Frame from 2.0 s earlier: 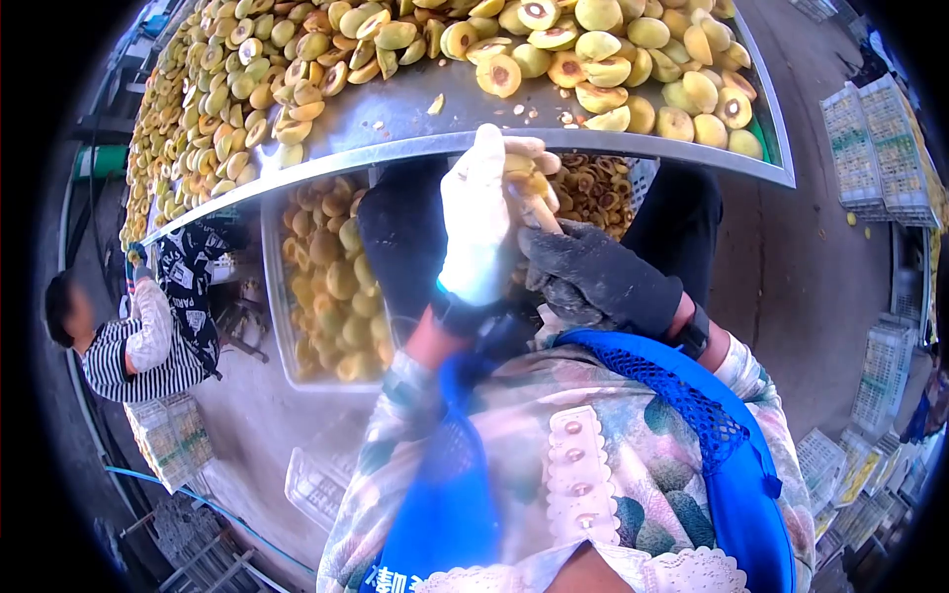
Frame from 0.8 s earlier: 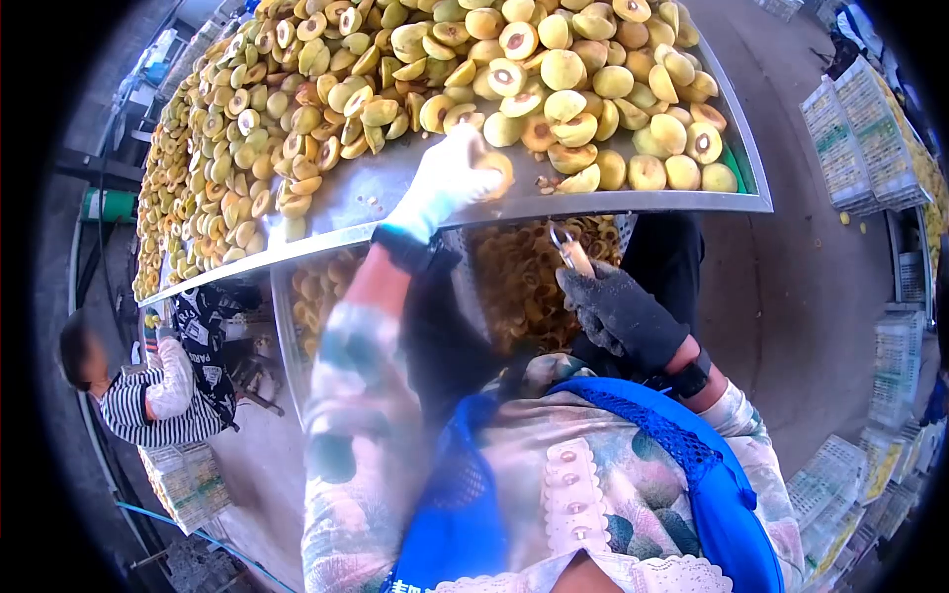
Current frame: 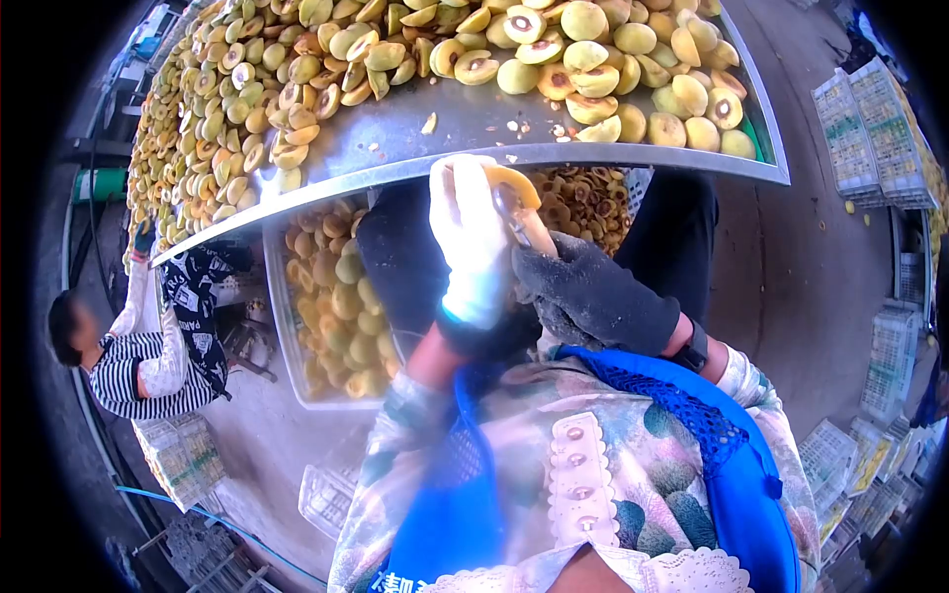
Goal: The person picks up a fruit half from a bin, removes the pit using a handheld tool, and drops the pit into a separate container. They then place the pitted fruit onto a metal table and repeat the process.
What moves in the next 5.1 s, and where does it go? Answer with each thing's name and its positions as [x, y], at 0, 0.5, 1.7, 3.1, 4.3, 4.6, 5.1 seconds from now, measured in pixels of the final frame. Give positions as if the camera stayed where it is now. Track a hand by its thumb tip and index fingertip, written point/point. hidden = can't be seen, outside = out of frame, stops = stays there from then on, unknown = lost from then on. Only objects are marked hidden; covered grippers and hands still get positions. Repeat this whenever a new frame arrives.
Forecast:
wooden-handled pitting tool: [529, 225] [532, 230] [536, 222] [488, 265] [522, 200] [507, 209] [516, 221]
yellow peach half: [512, 188] [517, 187] [501, 195] [480, 242] hidden hidden hidden
yellow peach half: hidden hidden hidden hidden [348, 136] [440, 172] [489, 186]
left hand: [469, 162]/[493, 168] [475, 170]/[476, 174] [441, 151]/[509, 138] [443, 202]/[492, 207] [341, 130]/[336, 109] [434, 152]/[431, 127] [442, 171]/[478, 154]
right hand: [520, 266]/[506, 265] [515, 279]/[510, 272] [515, 272]/[509, 246] [511, 284]/[506, 309] [535, 239]/[524, 249] [508, 232]/[510, 258] [514, 281]/[505, 258]

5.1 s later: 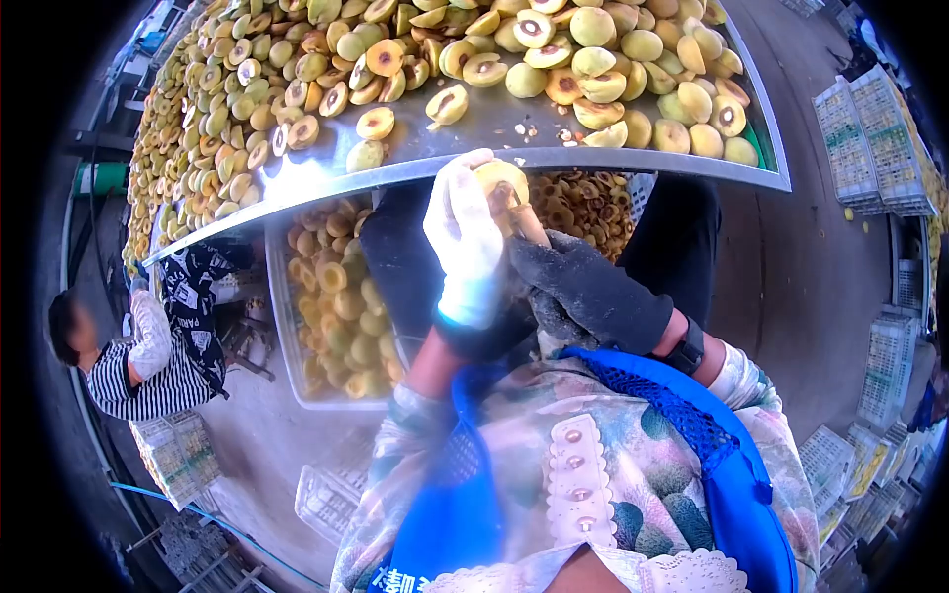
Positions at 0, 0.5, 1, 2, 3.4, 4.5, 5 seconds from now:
wooden-handled pitting tool: [526, 222] [541, 226] [536, 248] [546, 243] [556, 245] [549, 237] [548, 206]
yellow peach half: [501, 187] [534, 189] [538, 224] hidden hidden hidden hidden
greenish peach half: [365, 156] [365, 156] [365, 156] hidden [532, 222] hidden hidden
yellow peach half: [375, 123] [375, 123] [375, 123] [375, 123] [375, 123] [375, 123] [417, 108]
left hand: [455, 170]/[490, 155] [504, 153]/[541, 156] [534, 176]/[565, 201] [383, 146]/[357, 139] [484, 178]/[541, 184] [350, 143]/[317, 127] [413, 109]/[415, 94]
right hand: [524, 282]/[515, 259] [537, 278]/[528, 281] [542, 264]/[550, 303] [546, 270]/[555, 273] [554, 283]/[536, 285] [553, 250]/[563, 276] [548, 237]/[555, 248]

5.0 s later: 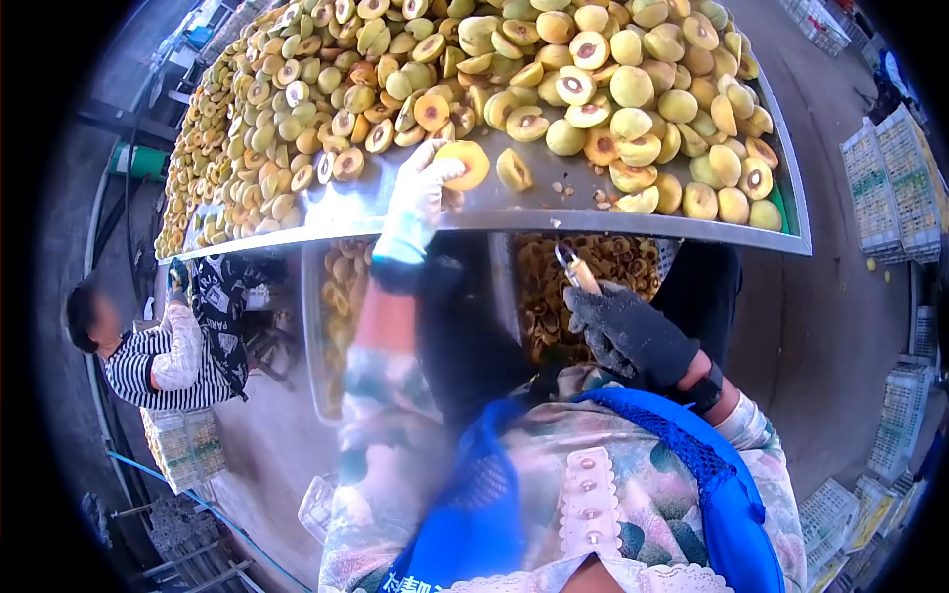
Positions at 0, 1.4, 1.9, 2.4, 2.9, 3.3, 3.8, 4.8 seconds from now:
wooden-handled pitting tool: [578, 273] [587, 293] [591, 262] [564, 288] [569, 319] [573, 308] [584, 288] [564, 294]
yellow peach half: [513, 169] [513, 169] [502, 191] [538, 270] [565, 299] [445, 275] hidden hidden
left hand: [459, 166]/[461, 148] [436, 209]/[406, 176] [506, 187]/[514, 165] [501, 230]/[544, 227] [548, 242]/[583, 266] [414, 244]/[442, 237] [398, 130]/[378, 102] [463, 216]/[492, 195]
right hand: [576, 303]/[581, 312] [586, 313]/[585, 330] [581, 288]/[580, 310] [556, 353]/[537, 325] [564, 341]/[555, 369] [584, 336]/[585, 360] [583, 307]/[585, 329] [550, 321]/[553, 333]

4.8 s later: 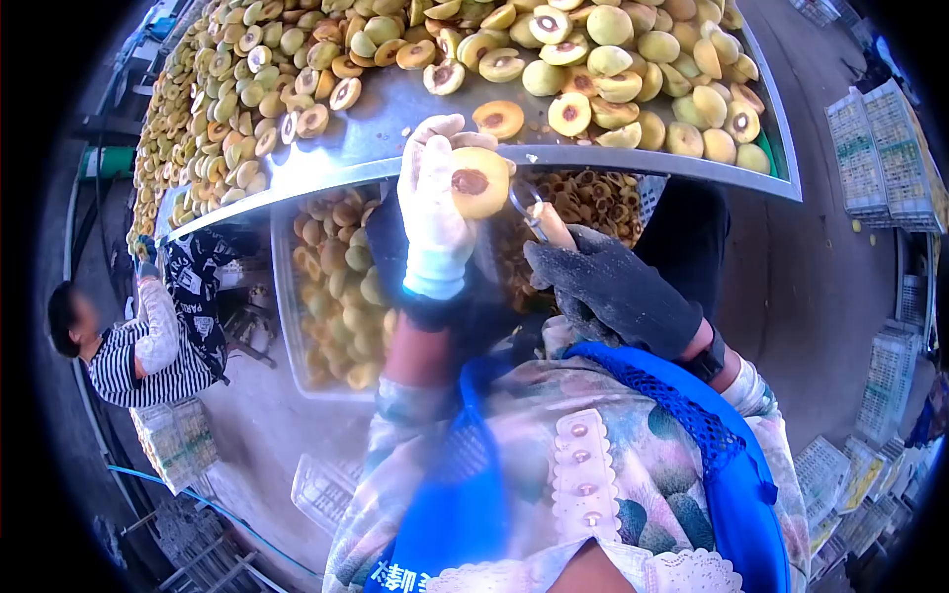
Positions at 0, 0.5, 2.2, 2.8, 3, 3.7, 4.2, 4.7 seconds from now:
wooden-handled pitting tool: [546, 221] [543, 228] [553, 252] [572, 207] [567, 215] [532, 232] [533, 227] [538, 237]
yellow peach half: [477, 181] [524, 186] hidden hidden hidden hidden hidden hidden
yellow peach half: hidden [433, 136] [433, 136] [474, 139] [485, 187] [506, 208] [509, 199] [523, 201]
left hand: [430, 142]/[462, 122] [485, 168]/[490, 134] [316, 238]/[287, 232] [489, 123]/[476, 109] [490, 167]/[482, 154] [473, 165]/[504, 177] [478, 155]/[509, 175] [492, 147]/[537, 182]
right hand: [532, 250]/[536, 266] [534, 261]/[521, 278] [564, 283]/[564, 293] [581, 229]/[573, 262] [572, 232]/[562, 256] [525, 258]/[518, 274] stops

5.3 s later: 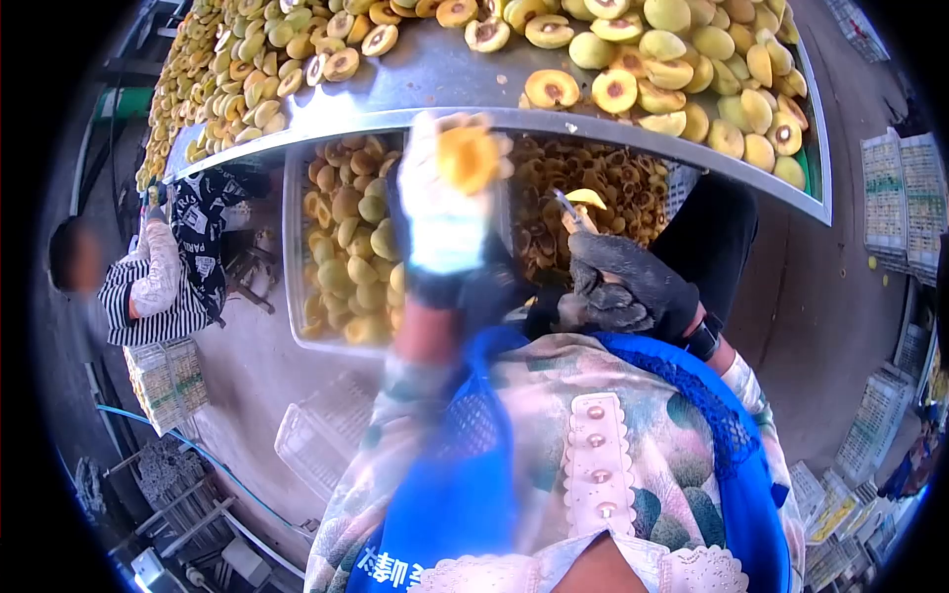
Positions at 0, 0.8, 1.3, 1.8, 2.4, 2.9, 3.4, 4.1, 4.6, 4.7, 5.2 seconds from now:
wooden-handled pitting tool: [578, 219] [649, 173] [605, 188] [590, 204] [569, 229] [613, 208] [630, 207] [612, 173] [587, 193] [584, 202] [595, 207]
orange peach half: [552, 90] [551, 71] [576, 143] [555, 168] [551, 181] hidden hidden hidden hidden hidden hidden
yellow peach half: [486, 34] [486, 34] [486, 34] [486, 34] [486, 34] [486, 34] [499, 29] [546, 120] [567, 159] [574, 166] [573, 182]
left hand: [432, 128]/[471, 130] [569, 65]/[559, 45] [574, 94]/[591, 116] [513, 113]/[581, 126] [502, 126]/[552, 142] [324, 170]/[328, 157] [507, 39]/[497, 18] [504, 64]/[556, 81] [516, 95]/[581, 135] [522, 98]/[582, 139] [521, 115]/[596, 148]
right hand: [582, 241]/[584, 273] [642, 196]/[629, 220] [586, 228]/[578, 224] [597, 258]/[568, 234] [575, 304]/[561, 277] [606, 239]/[605, 250] [617, 240]/[615, 246] [591, 206]/[591, 221] [571, 232]/[558, 232] [574, 234]/[558, 232] [588, 228]/[579, 266]

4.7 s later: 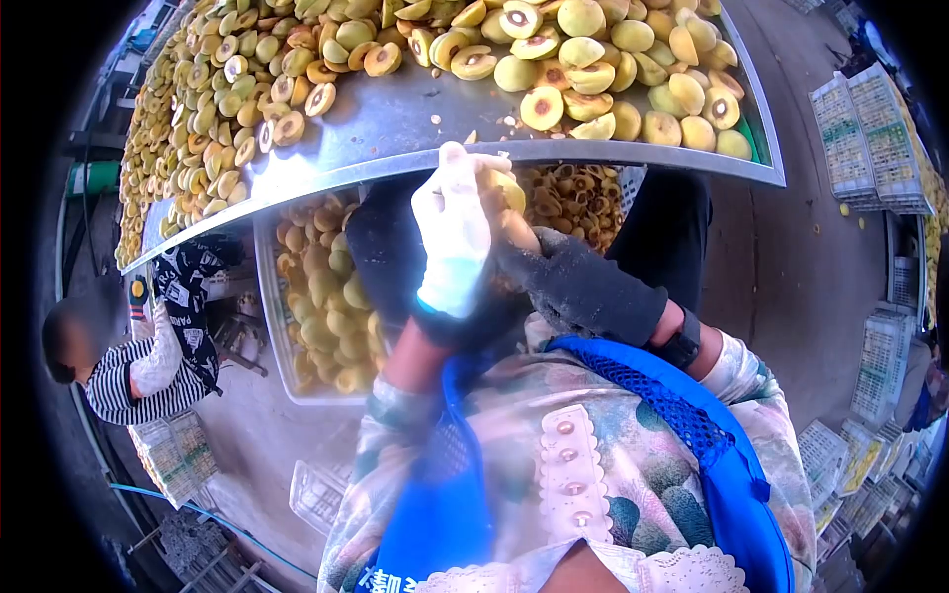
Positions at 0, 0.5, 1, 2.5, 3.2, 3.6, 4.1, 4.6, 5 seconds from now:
wooden-handled pitting tool: [515, 227] [524, 230] [522, 229] [571, 219] [562, 194] [532, 196] [539, 214] [582, 181] [572, 176]
yellow peach half: [501, 194] [502, 210] [504, 215] hidden hidden hidden hidden hidden hidden
yellow peach half: hidden hidden hidden hidden [399, 71] [462, 132] [515, 178] [502, 168] [533, 200]
left hand: [437, 144]/[504, 167] [438, 161]/[518, 173] [504, 160]/[532, 193] [407, 54]/[396, 20] [380, 51]/[398, 50] [424, 105]/[455, 93] [485, 157]/[506, 146] [481, 145]/[495, 130] [524, 165]/[539, 157]
right hand: [509, 259]/[497, 260] [520, 252]/[520, 288] [524, 287]/[520, 291] [559, 265]/[561, 251] [566, 229]/[547, 224] [524, 223]/[522, 240] [534, 243]/[522, 239] [564, 225]/[548, 224] [538, 207]/[538, 182]

